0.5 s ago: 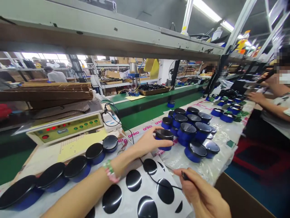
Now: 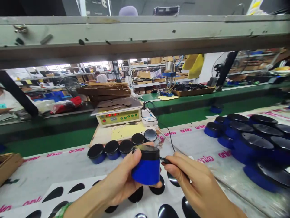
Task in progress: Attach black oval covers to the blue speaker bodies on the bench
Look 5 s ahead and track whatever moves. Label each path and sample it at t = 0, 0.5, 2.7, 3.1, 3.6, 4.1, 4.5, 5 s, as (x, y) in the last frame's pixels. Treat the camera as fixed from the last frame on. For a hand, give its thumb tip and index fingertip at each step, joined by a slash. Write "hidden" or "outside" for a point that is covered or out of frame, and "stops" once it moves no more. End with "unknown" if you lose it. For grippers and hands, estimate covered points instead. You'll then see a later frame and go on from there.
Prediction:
blue speaker with black top: (146, 165) (132, 165) (152, 148) stops
blue speaker with black top: (251, 148) (251, 148) (251, 148) (242, 160) (222, 148) (138, 170) (130, 178) (133, 186)
black cable with plug: (172, 145) (162, 150) (214, 181) (221, 192) (225, 197) (166, 157) (161, 159) (160, 159)
left hand: (140, 146)/(154, 146) (137, 175)/(136, 151) (231, 136)/(224, 132) (238, 172)/(245, 152) (214, 134)/(222, 149) (152, 186)/(144, 148) (144, 194)/(132, 145) (150, 209)/(136, 152)
right hand: (170, 163)/(165, 170) (154, 172)/(154, 188) (244, 190)/(225, 177) (256, 178)/(241, 191) (251, 187)/(232, 176) (170, 171)/(178, 209) (163, 174)/(177, 212) (160, 184)/outside

